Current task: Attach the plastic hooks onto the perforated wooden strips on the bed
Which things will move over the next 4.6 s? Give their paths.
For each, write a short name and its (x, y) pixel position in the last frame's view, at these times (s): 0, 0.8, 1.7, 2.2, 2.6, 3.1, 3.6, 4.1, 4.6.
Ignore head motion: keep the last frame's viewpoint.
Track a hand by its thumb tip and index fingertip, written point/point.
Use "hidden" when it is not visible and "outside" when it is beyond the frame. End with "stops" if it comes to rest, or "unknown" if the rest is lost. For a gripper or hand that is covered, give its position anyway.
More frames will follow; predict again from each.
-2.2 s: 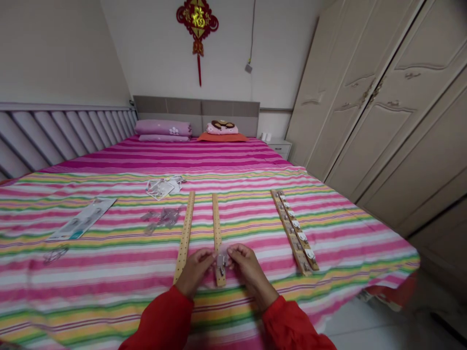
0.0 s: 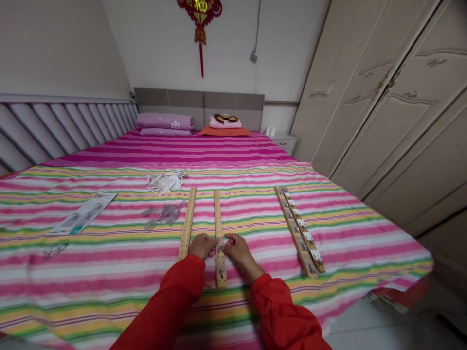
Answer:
clear plastic adhesive hook: hidden hidden (138, 228) (167, 259) hidden hidden hidden hidden hidden
left hand: (222, 239)/(212, 244) (215, 229)/(210, 243) (149, 231)/(146, 231) (181, 254)/(189, 250) (201, 257)/(202, 256) (206, 254)/(209, 252) (212, 253)/(215, 252) (220, 259)/(223, 261) (219, 240)/(218, 241)
right hand: (222, 247)/(225, 237) (226, 243)/(227, 235) (229, 240)/(229, 236) (231, 238)/(230, 238) (227, 243)/(222, 238) (221, 249)/(213, 241) (227, 244)/(220, 244) (225, 250)/(220, 247) (226, 236)/(224, 236)

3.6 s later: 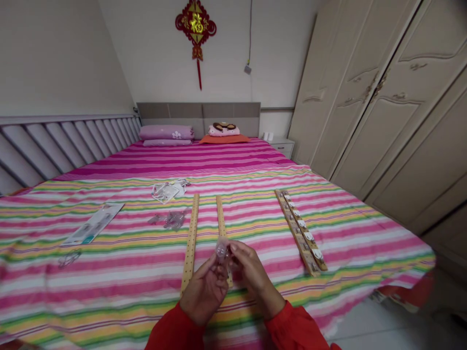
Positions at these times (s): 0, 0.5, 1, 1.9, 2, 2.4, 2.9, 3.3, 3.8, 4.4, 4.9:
perforated wooden strip: (222, 232) (222, 232) (222, 232) (222, 232) (222, 232) (222, 232) (222, 232) (222, 237) (223, 238) (225, 253) (225, 253)
clear plastic adhesive hook: hidden (228, 250) (216, 222) (218, 210) (217, 210) (218, 211) (219, 216) (218, 219) (217, 237) stops
left hand: (218, 255)/(221, 253) (225, 259)/(228, 261) (223, 242)/(223, 243) (221, 230)/(219, 232) (221, 231)/(219, 232) (220, 231)/(219, 233) (220, 232)/(220, 227) (219, 234)/(224, 228) (221, 234)/(221, 225) (226, 250)/(228, 248) (172, 228)/(170, 229)
right hand: (231, 245)/(225, 245) (230, 250)/(225, 248) (230, 238)/(228, 238) (225, 228)/(226, 229) (225, 228)/(226, 229) (226, 228)/(226, 229) (226, 229)/(223, 224) (225, 233)/(218, 226) (226, 232)/(221, 224) (228, 245)/(224, 237) (230, 242)/(228, 235)

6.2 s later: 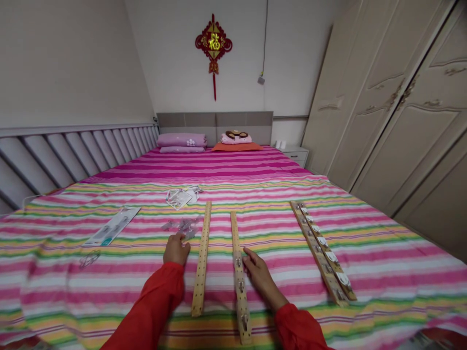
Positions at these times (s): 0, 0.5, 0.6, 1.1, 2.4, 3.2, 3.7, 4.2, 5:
clear plastic adhesive hook: (182, 231) (178, 228) (185, 229) (225, 249) (236, 241) stops
left hand: (187, 242)/(186, 237) (181, 232)/(179, 233) (185, 233)/(182, 235) (223, 251)/(220, 249) (233, 242)/(232, 243) (232, 244)/(234, 237) (234, 243)/(236, 235) (234, 244)/(235, 236) (232, 243)/(228, 232)
right hand: (243, 256)/(241, 248) (243, 256)/(242, 248) (243, 256)/(242, 248) (244, 249)/(244, 253) (240, 237)/(243, 243) (238, 237)/(242, 243) (235, 235)/(241, 241) (236, 233)/(244, 240) (244, 234)/(246, 246)

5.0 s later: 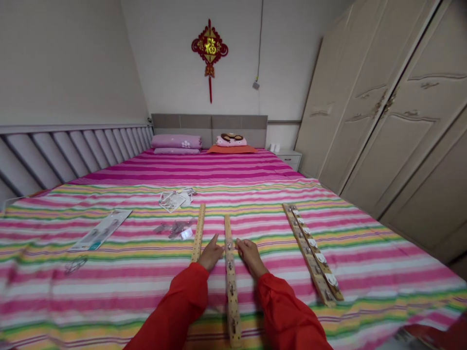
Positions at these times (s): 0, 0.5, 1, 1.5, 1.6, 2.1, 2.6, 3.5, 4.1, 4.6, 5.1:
clear plastic adhesive hook: (186, 233) (186, 234) (185, 235) (206, 236) (213, 240) (217, 240) (231, 241) (230, 253) (229, 246) (229, 233) (228, 229)
left hand: (224, 246)/(221, 235) (181, 236)/(183, 231) (184, 237)/(183, 237) (200, 248)/(202, 248) (204, 247)/(203, 247) (213, 250)/(214, 244) (228, 250)/(224, 250) (230, 255)/(226, 251) (232, 259)/(228, 253) (229, 230)/(226, 229) (229, 228)/(225, 227)
right hand: (236, 237)/(239, 249) (237, 238)/(240, 250) (237, 238)/(240, 250) (239, 236)/(241, 248) (237, 237)/(238, 247) (232, 245)/(230, 243) (234, 240)/(235, 244) (234, 247)/(232, 247) (232, 250)/(231, 247) (234, 229)/(233, 231) (232, 225)/(235, 227)

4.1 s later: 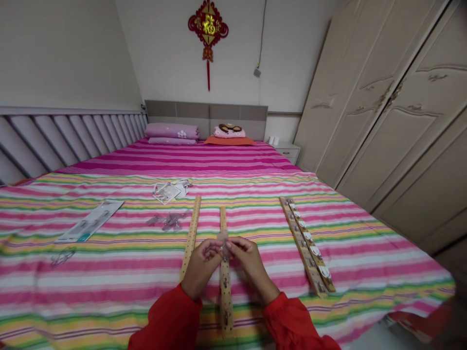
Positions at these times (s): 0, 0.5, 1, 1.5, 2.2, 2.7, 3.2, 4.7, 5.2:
clear plastic adhesive hook: (223, 240) (224, 226) (224, 222) (223, 223) (223, 225) (223, 226) (223, 226) (224, 234) (224, 234)
left hand: (226, 253)/(222, 247) (224, 224)/(221, 222) (224, 221)/(221, 220) (222, 223)/(220, 222) (222, 224)/(220, 220) (224, 226)/(225, 220) (225, 227)/(224, 221) (179, 233)/(180, 229) (177, 230)/(176, 232)
right hand: (226, 244)/(226, 241) (229, 222)/(229, 224) (227, 218)/(230, 220) (227, 220)/(228, 221) (226, 220)/(228, 222) (223, 221)/(228, 223) (224, 222)/(228, 224) (232, 239)/(230, 243) (232, 239)/(230, 243)

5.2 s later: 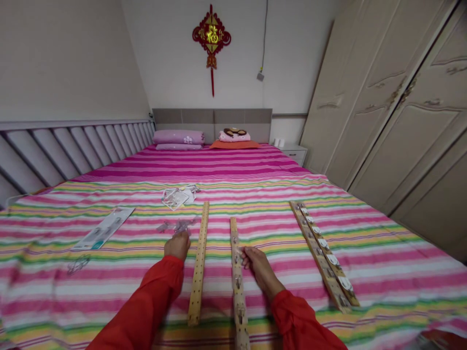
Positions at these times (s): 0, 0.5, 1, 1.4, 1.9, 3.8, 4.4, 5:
clear plastic adhesive hook: (182, 229) (184, 230) (214, 248) (229, 261) (235, 257) (233, 227) stops
left hand: (187, 237)/(186, 239) (180, 232)/(183, 235) (215, 257)/(215, 252) (230, 267)/(230, 265) (236, 261)/(236, 266) (232, 224)/(229, 225) (237, 228)/(236, 223) (237, 229)/(236, 222)
right hand: (244, 246)/(241, 251) (244, 246)/(242, 249) (243, 248)/(240, 250) (237, 255)/(231, 252) (241, 252)/(242, 257) (236, 225)/(236, 227) (234, 227)/(229, 223) (234, 227)/(230, 222)

